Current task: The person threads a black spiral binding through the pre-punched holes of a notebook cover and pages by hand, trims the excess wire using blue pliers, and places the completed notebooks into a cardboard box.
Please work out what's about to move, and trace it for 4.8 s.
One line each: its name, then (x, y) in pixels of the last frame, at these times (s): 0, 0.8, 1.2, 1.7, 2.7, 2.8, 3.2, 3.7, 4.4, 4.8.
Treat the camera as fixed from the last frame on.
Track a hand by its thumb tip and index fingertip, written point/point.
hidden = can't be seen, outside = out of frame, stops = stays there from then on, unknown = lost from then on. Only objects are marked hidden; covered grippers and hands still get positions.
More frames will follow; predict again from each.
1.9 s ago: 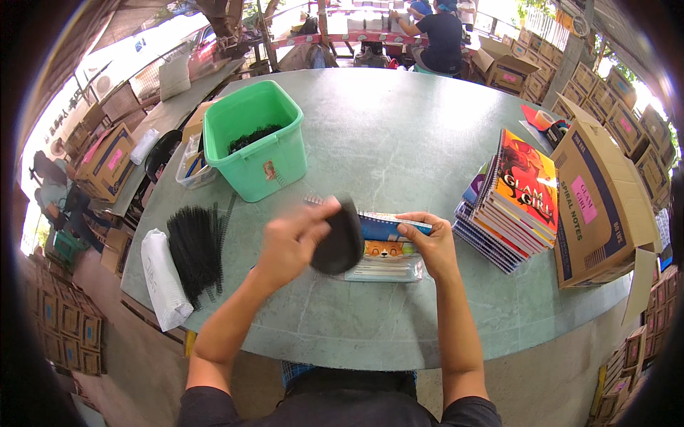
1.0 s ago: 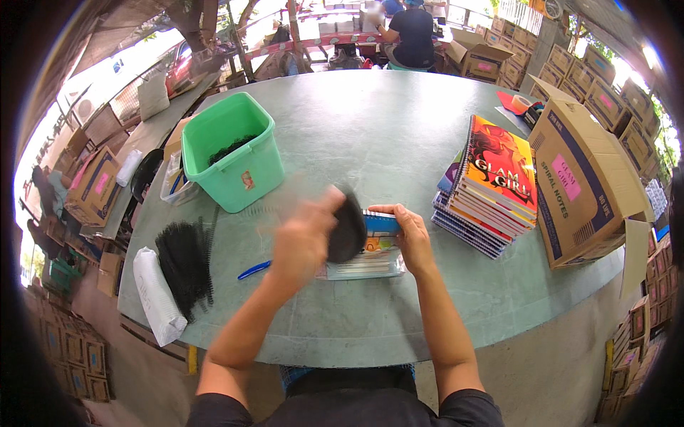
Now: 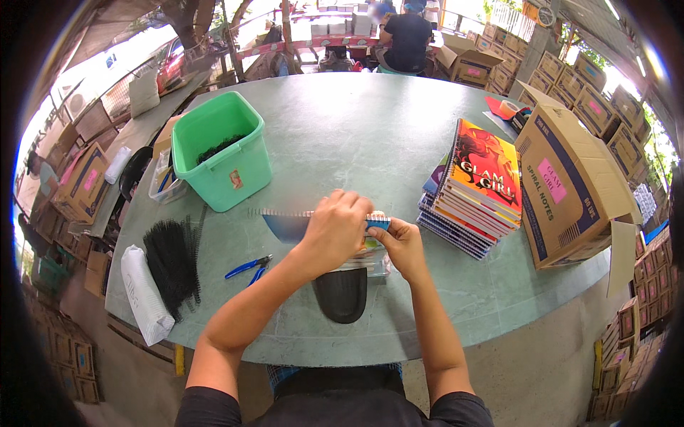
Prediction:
spiral notebook with blue back and orange front: (305, 226) (306, 228) (304, 229) (306, 235) (442, 89) (497, 71) (490, 163) (491, 165) (482, 168) (486, 162)
blue pliers: (253, 268) (253, 274) (251, 234) (251, 249) (261, 259) (260, 258) (260, 261) (260, 261) (256, 266) (256, 266)
left hand: (365, 223)/(368, 208) (252, 289)/(250, 269) (268, 246)/(274, 239) (263, 238)/(283, 243) (266, 271)/(254, 252) (266, 269)/(253, 251) (267, 270)/(254, 251) (266, 270)/(253, 252) (442, 255)/(434, 245) (430, 219)/(425, 213)
right hand: (372, 228)/(370, 224) (360, 214)/(360, 192) (276, 211)/(262, 203) (281, 214)/(281, 205) (461, 70)/(467, 65) (511, 60)/(510, 51) (526, 195)/(524, 175) (534, 190)/(527, 175) (511, 191)/(492, 194) (514, 216)/(492, 229)

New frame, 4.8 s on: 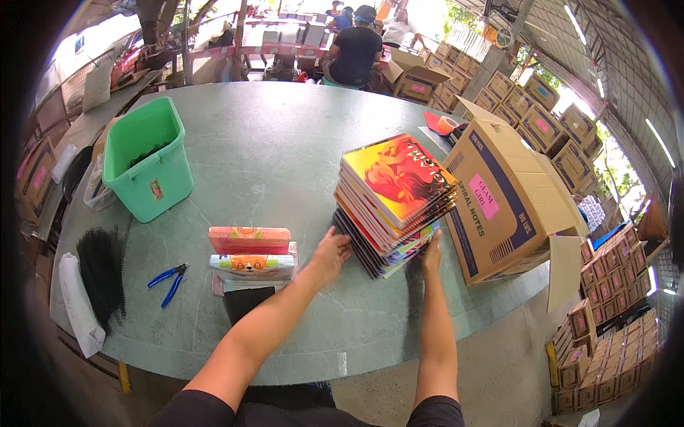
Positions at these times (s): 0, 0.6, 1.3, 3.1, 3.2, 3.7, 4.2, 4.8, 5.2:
spiral notebook with blue back and orange front: (399, 177) (389, 174) (372, 125) (391, 126) (391, 126) (391, 126) (391, 126) (391, 126) (385, 139)
stack of spiral notebooks: (389, 219) (375, 225) (368, 172) (381, 170) (381, 170) (381, 170) (381, 170) (381, 170) (359, 191)
left hand: (345, 236)/(342, 229) (342, 271)/(338, 260) (342, 324)/(352, 314) (500, 375)/(515, 358) (474, 315)/(477, 297) (327, 219)/(320, 208) (306, 134)/(313, 142) (320, 130)/(335, 142) (310, 176)/(318, 178)
right hand: (438, 231)/(416, 244) (371, 287)/(388, 280) (379, 228)/(390, 218) (407, 349)/(416, 321) (420, 334)/(428, 309) (432, 319)/(437, 300) (435, 240)/(431, 231) (429, 171)/(412, 176) (403, 206)/(384, 206)

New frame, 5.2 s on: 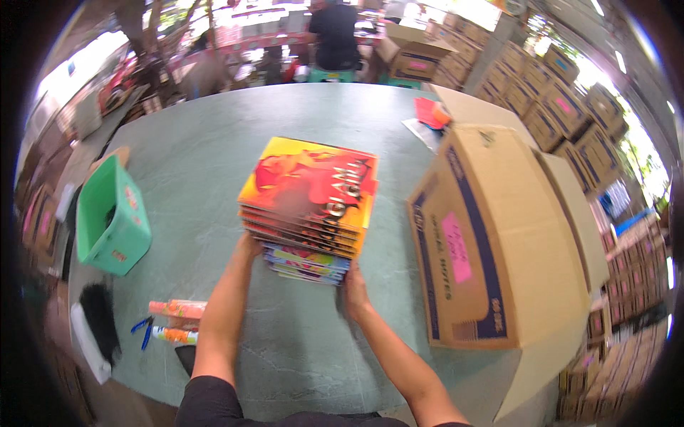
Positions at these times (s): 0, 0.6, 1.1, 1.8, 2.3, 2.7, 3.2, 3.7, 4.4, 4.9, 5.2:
stack of spiral notebooks: (306, 233) (345, 228) stops
large cardboard box: (502, 240) (504, 248) (491, 250) (500, 248) (501, 244) (486, 245) stops
creased red paper sheet: (556, 319) (556, 319) (556, 319) (525, 255) (628, 281) (581, 314) (575, 305) (548, 280) (538, 205) (540, 206) (536, 211)
left hand: (255, 216)/(269, 214) (513, 350)/(525, 335) (577, 314)/(598, 292) (554, 304)/(580, 281) (541, 386)/(554, 366) (560, 352)/(558, 336) (556, 303)/(552, 297) (533, 288)/(530, 286) (514, 210)/(508, 206) (470, 130)/(474, 118) (457, 121)/(455, 116)
right hand: (351, 257)/(335, 251) (578, 318)/(576, 308) (579, 289)/(572, 296) (523, 220)/(526, 222) (626, 277)/(630, 264) (577, 325)/(578, 317) (578, 302)/(576, 297) (549, 253)/(545, 253) (544, 206)/(544, 200) (550, 212)/(552, 202) (550, 216)/(549, 213)

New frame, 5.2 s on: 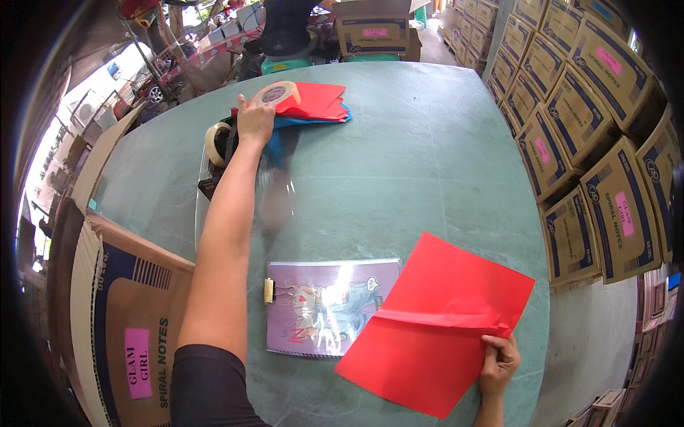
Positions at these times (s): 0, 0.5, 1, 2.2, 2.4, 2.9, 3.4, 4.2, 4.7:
large cardboard box: (123, 310) (123, 310) (123, 310) (123, 310) (123, 310) (127, 324) (113, 319) (101, 316) (90, 322)
creased red paper sheet: (438, 323) (459, 306) (602, 258) outside outside outside hidden hidden hidden
pile of red and blue sheets: (305, 105) (359, 144) (433, 214) outside outside outside hidden hidden hidden
roll of clear packing tape: (277, 97) (339, 124) (413, 169) (412, 210) (412, 210) hidden hidden hidden hidden
left hand: (269, 111)/(271, 103) (400, 182)/(398, 180) (425, 204)/(416, 181) (451, 399)/(457, 384) outside unknown
right hand: (489, 344)/(485, 337) (500, 333)/(510, 316) (620, 300)/(626, 273) outside unknown

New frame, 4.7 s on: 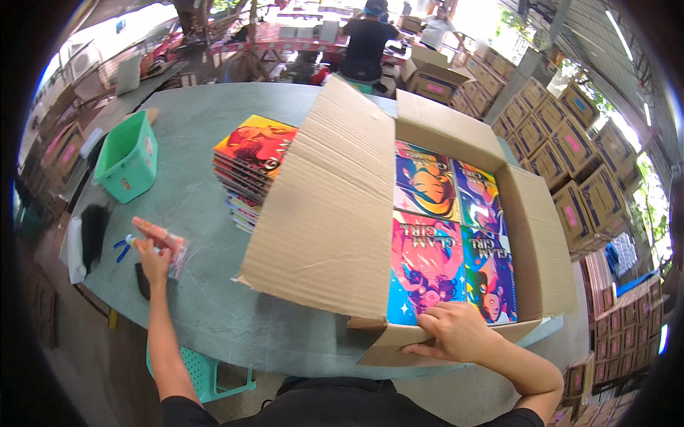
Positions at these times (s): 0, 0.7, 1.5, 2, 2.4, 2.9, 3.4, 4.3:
large cardboard box: (433, 240) (431, 243) (426, 236) (421, 231) (422, 229) (420, 231) stops
bundle of unbound notebooks: (425, 267) (425, 267) (423, 268) (428, 265) (431, 264) (448, 263) (478, 251) (477, 255)
left hand: (162, 251)/(151, 235) (250, 252)/(234, 206) (337, 320)/(327, 292) (322, 313)/(314, 294) (312, 310)/(303, 287) (310, 301)/(303, 285) (464, 291)/(446, 280) (458, 288)/(452, 287)
right hand: (408, 352)/(431, 330) (412, 347)/(436, 334) (379, 323)/(376, 310) (393, 316)/(408, 300) (424, 311)/(426, 291) (449, 307)/(439, 286) (489, 296)/(468, 282) (488, 301)/(462, 278)

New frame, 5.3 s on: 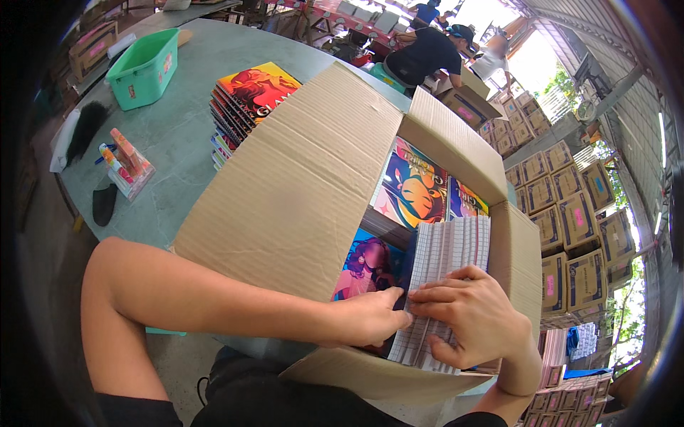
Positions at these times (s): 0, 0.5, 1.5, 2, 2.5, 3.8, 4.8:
left hand: (412, 317)/(398, 298) (399, 310)/(392, 304) (389, 313)/(393, 303) (390, 312)/(390, 301) (395, 311)/(391, 304) (392, 323)/(379, 317) (407, 309)/(386, 318)
right hand: (436, 342)/(425, 309) (447, 344)/(433, 309) (436, 347)/(434, 309) (423, 334)/(410, 302) (430, 333)/(418, 306) (435, 334)/(430, 309) (434, 340)/(433, 302)

